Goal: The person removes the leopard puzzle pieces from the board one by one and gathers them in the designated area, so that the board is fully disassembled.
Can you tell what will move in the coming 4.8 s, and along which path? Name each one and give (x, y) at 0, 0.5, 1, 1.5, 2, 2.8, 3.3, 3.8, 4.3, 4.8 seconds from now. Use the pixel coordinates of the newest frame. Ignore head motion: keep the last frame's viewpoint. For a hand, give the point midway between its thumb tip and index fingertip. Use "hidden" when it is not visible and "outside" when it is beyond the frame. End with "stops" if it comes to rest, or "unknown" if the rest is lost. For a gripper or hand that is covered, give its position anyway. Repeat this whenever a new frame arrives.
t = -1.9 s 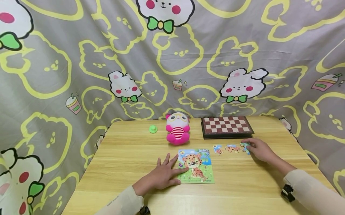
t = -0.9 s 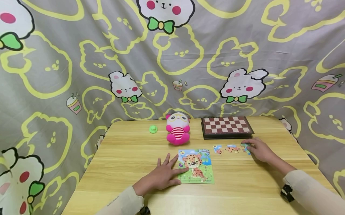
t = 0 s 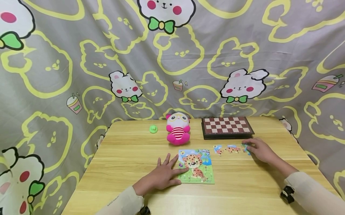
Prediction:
right hand: (246, 146) (242, 145) (235, 145) (223, 149) (213, 152) (197, 160) (190, 163) (187, 166) stops

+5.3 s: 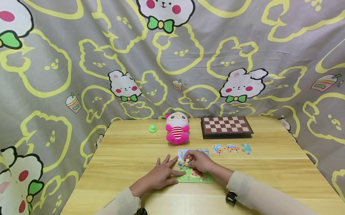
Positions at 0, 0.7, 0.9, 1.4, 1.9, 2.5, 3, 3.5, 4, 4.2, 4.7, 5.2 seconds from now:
green puzzle piece with purple butterfly: (183, 164) (183, 164) (183, 163) (188, 163) (196, 163) (208, 163) (216, 162) (220, 162) (220, 162) (220, 162) (220, 163) (223, 162)
right hand: (187, 164) (188, 163) (188, 162) (191, 160) (198, 160) (210, 160) (218, 161) (223, 161) stops

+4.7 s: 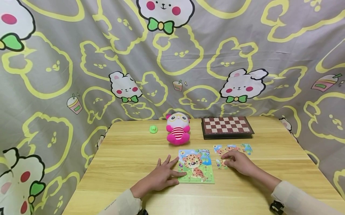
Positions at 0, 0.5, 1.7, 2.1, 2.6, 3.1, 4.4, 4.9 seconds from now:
right hand: (224, 163) (223, 162) (203, 160) (196, 162) (193, 164) (193, 167) (194, 165) (194, 162)

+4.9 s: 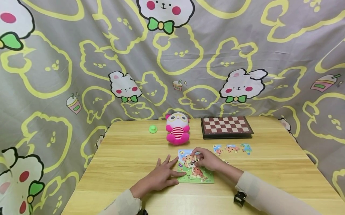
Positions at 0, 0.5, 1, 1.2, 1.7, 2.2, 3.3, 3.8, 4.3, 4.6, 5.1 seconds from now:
leopard face puzzle piece: (194, 164) (194, 164) (194, 164) (194, 164) (194, 163) (194, 162) (197, 164) (208, 164) (222, 164) (230, 163) (236, 163)
right hand: (194, 162) (194, 162) (193, 162) (193, 162) (192, 161) (193, 160) (196, 159) (207, 157) (221, 158) (229, 157) (234, 158)

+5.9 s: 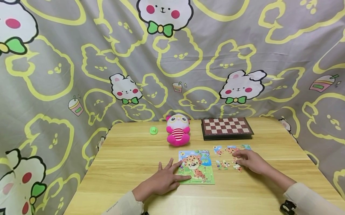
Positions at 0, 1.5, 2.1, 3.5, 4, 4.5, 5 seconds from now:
right hand: (235, 160) (207, 162) (204, 168) stops

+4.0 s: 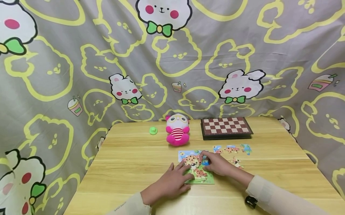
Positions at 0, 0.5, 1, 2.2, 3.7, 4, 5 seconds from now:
green and blue puzzle piece: (205, 165) (205, 165) (205, 165) (206, 163) (236, 160) (244, 160) (251, 161)
left hand: (194, 184) (205, 187) (203, 186) (204, 190) unknown
right hand: (203, 166) (203, 166) (203, 166) (204, 164) (237, 158) (244, 157) (252, 160)

